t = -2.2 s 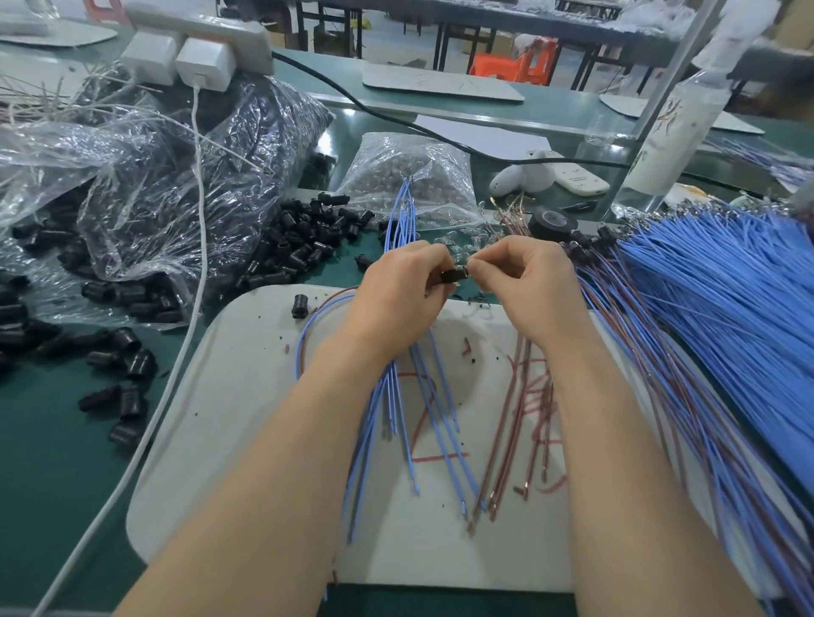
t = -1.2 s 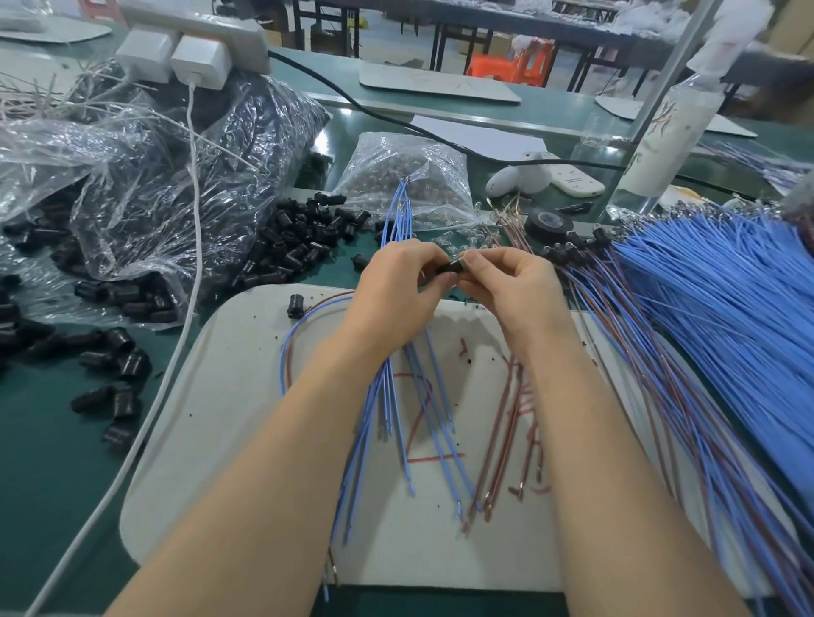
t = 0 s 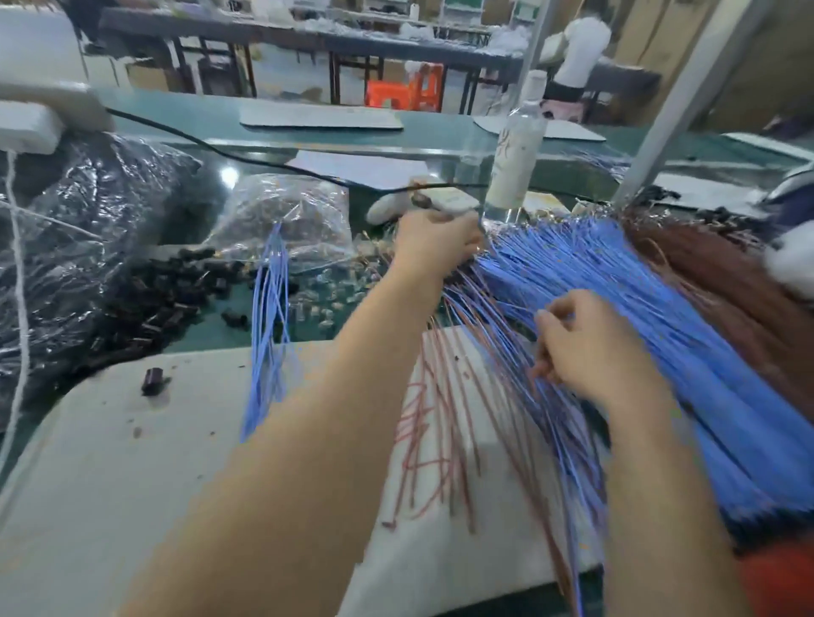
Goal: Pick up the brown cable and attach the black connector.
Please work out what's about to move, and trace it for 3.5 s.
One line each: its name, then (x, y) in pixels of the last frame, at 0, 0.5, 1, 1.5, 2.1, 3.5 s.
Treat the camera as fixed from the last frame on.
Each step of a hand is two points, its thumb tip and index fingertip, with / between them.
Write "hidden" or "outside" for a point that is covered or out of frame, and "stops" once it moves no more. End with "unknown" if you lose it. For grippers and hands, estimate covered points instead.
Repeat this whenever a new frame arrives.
small black connector: hidden hidden (172, 254) (213, 272) (258, 291) (292, 303)
left hand: (483, 223)/(474, 233) (460, 262)/(463, 268) (153, 244)/(160, 229) (306, 292)/(305, 294) (266, 295)/(256, 284) (296, 311)/(298, 297)
right hand: (533, 309)/(533, 324) (461, 306)/(473, 296) (231, 315)/(226, 301) (291, 273)/(299, 280) (291, 329)/(299, 344) (362, 255)/(349, 256)

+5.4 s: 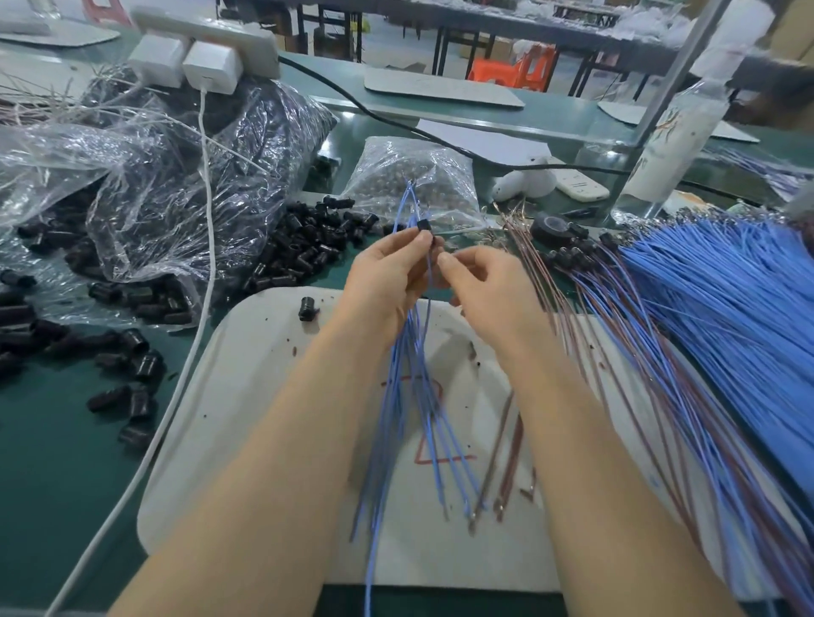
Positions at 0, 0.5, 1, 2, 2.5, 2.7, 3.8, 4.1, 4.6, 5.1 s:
small black connector: (424, 226) (436, 230) (416, 229) (411, 235) (472, 247) (422, 218) (432, 234) (429, 229) (415, 229) (442, 252)
blue cable: (397, 420) (407, 424) (404, 434) (383, 416) (399, 421) (394, 414) (415, 434) (414, 435) (398, 447) (400, 455)
brown cable: hidden hidden hidden (529, 266) (500, 245) (432, 349) (387, 348) (384, 354) (436, 310) (588, 196)
left hand: (423, 232)/(427, 236) (437, 235)/(439, 242) (419, 232)/(424, 238) (412, 229)/(418, 230) (472, 264)/(480, 260) (430, 232)/(438, 229) (441, 243)/(433, 240) (439, 238)/(428, 238) (426, 234)/(416, 232) (442, 262)/(450, 248)
right hand: (446, 251)/(438, 260) (441, 267)/(433, 272) (414, 280)/(409, 289) (537, 253)/(535, 259) (504, 230)/(484, 239) (426, 294)/(417, 312) (438, 263)/(424, 278) (417, 271)/(422, 280) (475, 250)/(470, 251) (553, 208)/(557, 207)

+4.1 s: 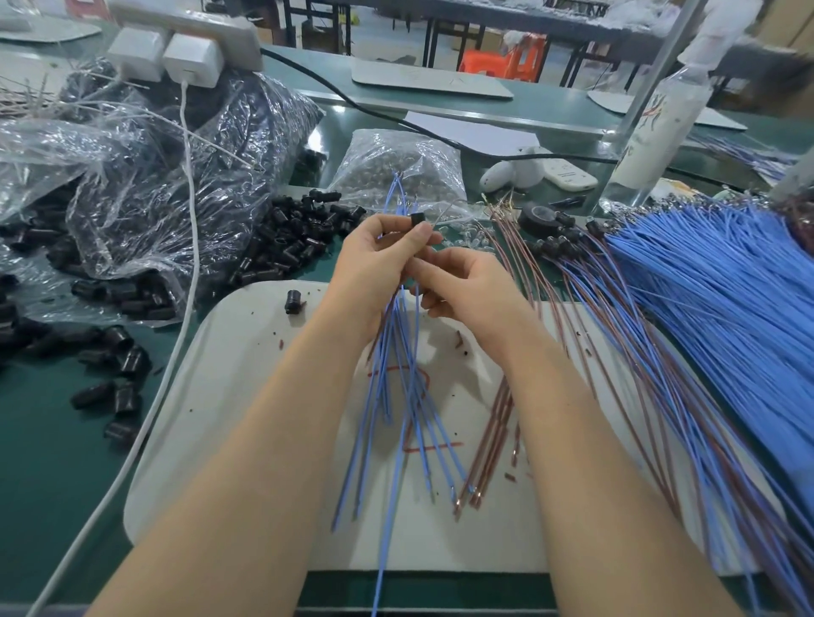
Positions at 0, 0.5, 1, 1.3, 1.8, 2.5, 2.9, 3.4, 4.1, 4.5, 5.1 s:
small black connector: (417, 220) (402, 220) (431, 243) (435, 252) (437, 257) (447, 247) (453, 248) (453, 249) (454, 248) (452, 256) (450, 249)
blue cable: (406, 426) (390, 438) (392, 447) (390, 453) (387, 454) (392, 437) (394, 433) (396, 431) (406, 424) (396, 424) (394, 422)
brown cable: (374, 346) (425, 302) (574, 182) (582, 183) (563, 179) (552, 224) (551, 234) (544, 207) (555, 201) (547, 199) (553, 197)
left hand: (427, 228)/(416, 229) (414, 225)/(403, 223) (431, 253)/(438, 238) (432, 258)/(443, 243) (436, 259)/(445, 246) (452, 252)/(456, 249) (460, 257)/(461, 252) (456, 263)/(460, 259) (451, 254)/(470, 252) (453, 264)/(460, 261) (452, 258)/(461, 255)
right hand: (405, 262)/(411, 271) (463, 241)/(459, 241) (540, 196)/(543, 194) (547, 199)/(551, 198) (515, 207)/(516, 206) (483, 237)/(480, 235) (481, 245)/(479, 244) (484, 231)/(478, 230) (483, 222)/(476, 215) (479, 232)/(470, 227) (488, 229)/(480, 226)

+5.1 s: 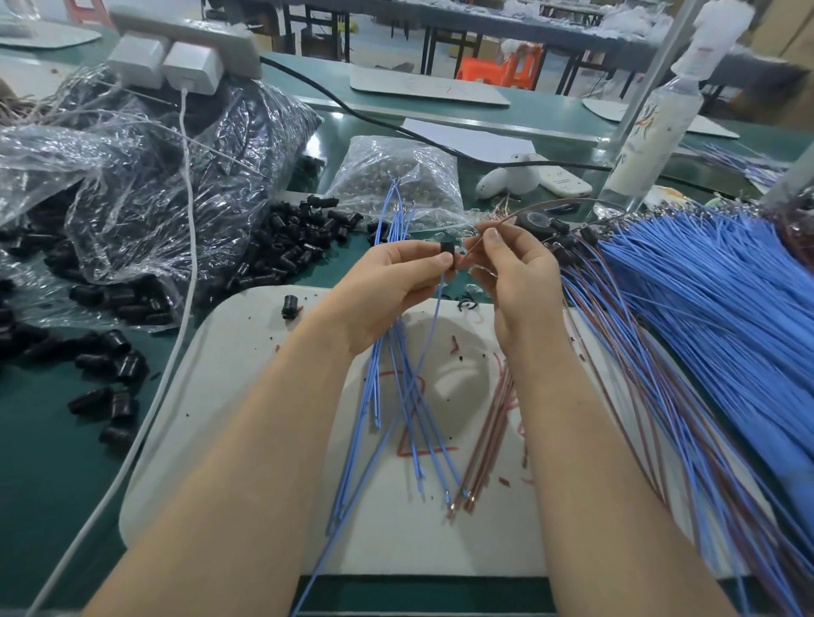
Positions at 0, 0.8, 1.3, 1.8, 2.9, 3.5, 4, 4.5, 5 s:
small black connector: (448, 253) (453, 243) (459, 247) (455, 249) (448, 266) (436, 265) stops
blue cable: (390, 426) (405, 417) (409, 419) (404, 412) (352, 444) stops
brown cable: (549, 202) (550, 195) (550, 191) (548, 191) (540, 201) (521, 207) (519, 217) (511, 220) (502, 231)
left hand: (449, 262)/(458, 259) (449, 247)/(481, 249) (451, 249)/(482, 252) (448, 255)/(471, 254) (451, 275)/(454, 267) (437, 270)/(439, 263) (436, 277)/(438, 267) stops
right hand: (485, 234)/(477, 230) (488, 220)/(475, 209) (486, 216)/(477, 210) (485, 220)/(479, 209) (482, 231)/(472, 231) (465, 238)/(463, 245) (463, 246)/(453, 250) (462, 244)/(452, 247) (455, 247)/(448, 252)

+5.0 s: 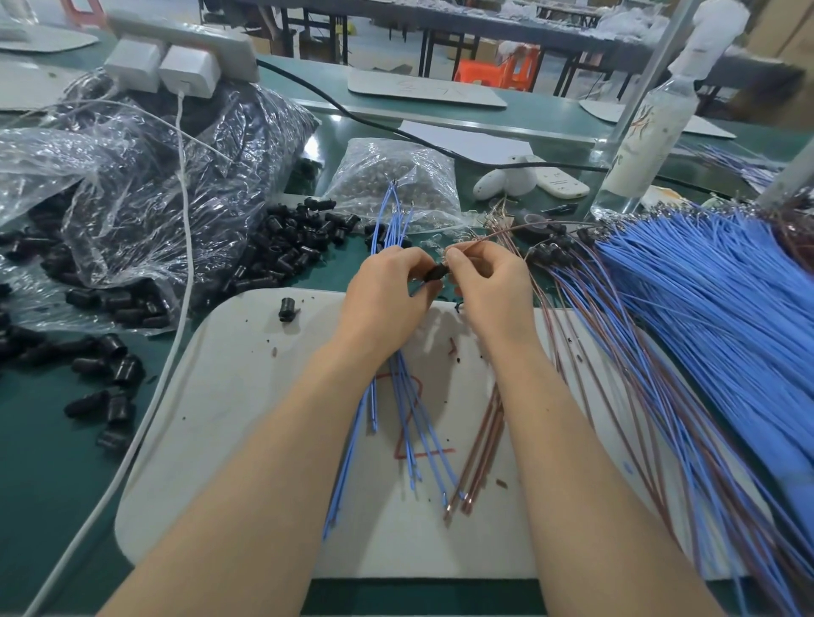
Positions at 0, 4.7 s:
brown cable: (496, 234) (417, 416)
right hand: (450, 250)/(444, 255) (426, 270)/(423, 271)

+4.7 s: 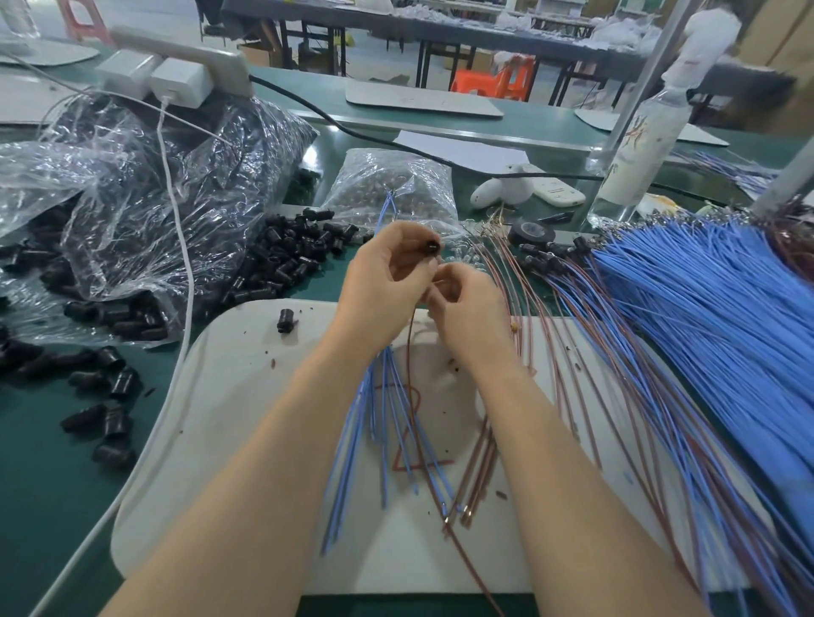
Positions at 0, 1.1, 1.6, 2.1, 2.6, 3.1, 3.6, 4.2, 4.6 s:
small black connector: hidden (422, 266) (419, 263) (411, 265) (383, 241) (394, 246) (403, 250) (406, 259) (414, 265)
brown cable: (416, 426) (415, 448) (413, 454) (412, 457) (411, 448) (410, 447) (412, 448) (412, 451) (406, 458)
tiny clear bulb: hidden hidden hidden hidden hidden hidden (430, 233) (419, 255) (425, 263)
right hand: (423, 280)/(421, 281) (434, 273)/(432, 252) (416, 271)/(421, 257) (420, 268)/(423, 261) (444, 273)/(435, 273) (424, 277)/(419, 261) (427, 236)/(427, 222) (432, 248)/(429, 249) (432, 255)/(429, 259)

